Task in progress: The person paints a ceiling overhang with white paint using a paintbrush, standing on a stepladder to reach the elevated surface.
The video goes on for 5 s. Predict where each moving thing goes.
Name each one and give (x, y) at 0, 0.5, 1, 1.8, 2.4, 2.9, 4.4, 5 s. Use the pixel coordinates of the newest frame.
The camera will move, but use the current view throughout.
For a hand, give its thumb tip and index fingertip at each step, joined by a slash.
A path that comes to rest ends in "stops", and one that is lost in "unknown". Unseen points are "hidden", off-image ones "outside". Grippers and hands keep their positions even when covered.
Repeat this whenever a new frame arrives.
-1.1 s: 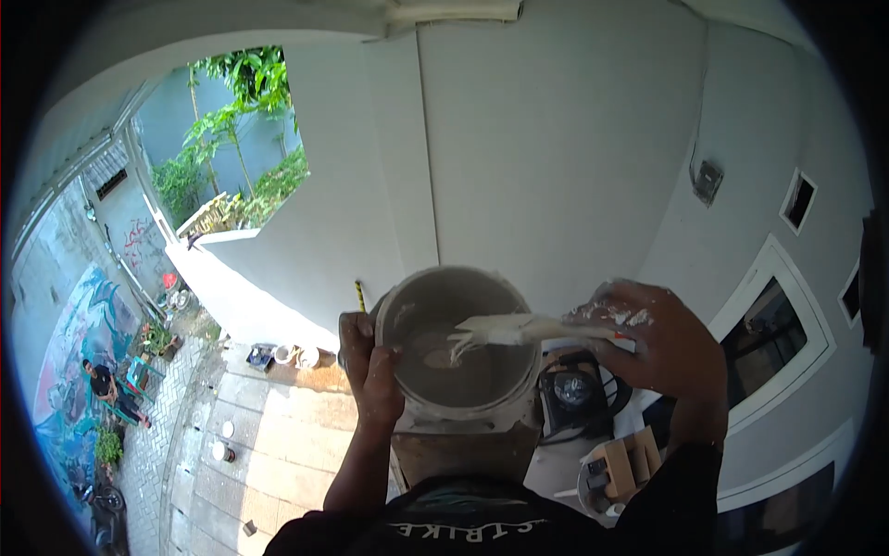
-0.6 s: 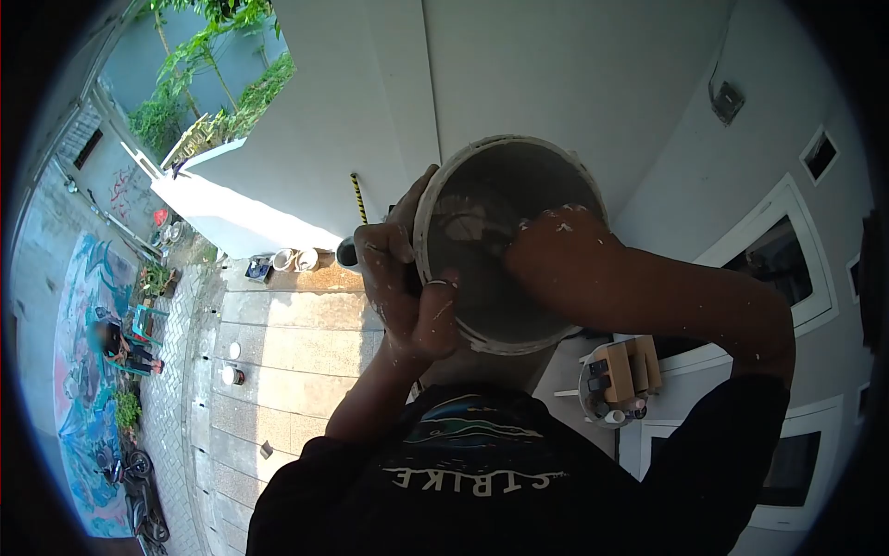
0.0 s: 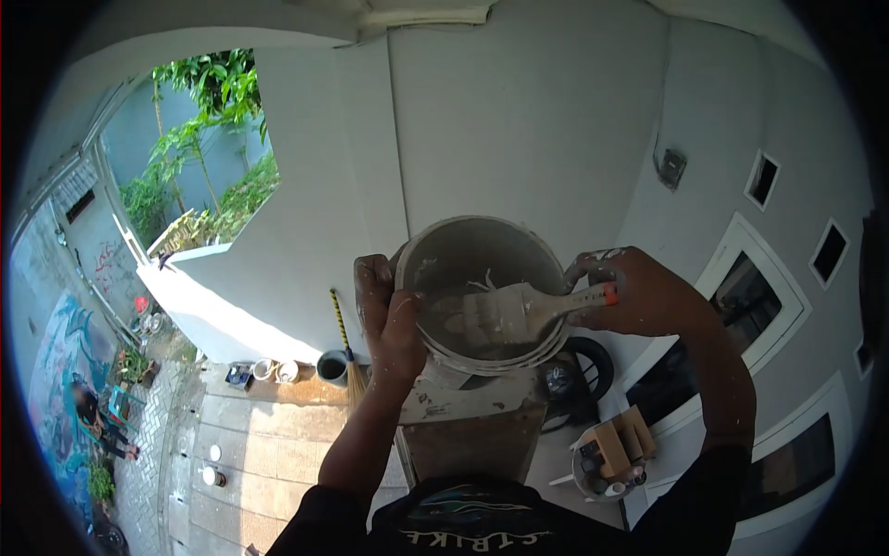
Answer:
black and white paint bucket: (482, 299) (493, 290) (395, 148) (313, 28) (289, 171) (309, 196) (298, 149) (294, 143)
paintbrush with orange-tipped handle: (528, 310) (550, 256) (442, 4) outside outside outside outside outside
left hand: (410, 300)/(398, 279) (408, 209)/(404, 199) (284, 45)/(296, 52) outside (181, 63)/(183, 76) (213, 94)/(223, 103) (204, 65)/(226, 68) (198, 63)/(225, 62)
right hand: (577, 317)/(578, 284) (600, 271)/(602, 232) (504, 4)/(511, 17) outside outside outside outside outside

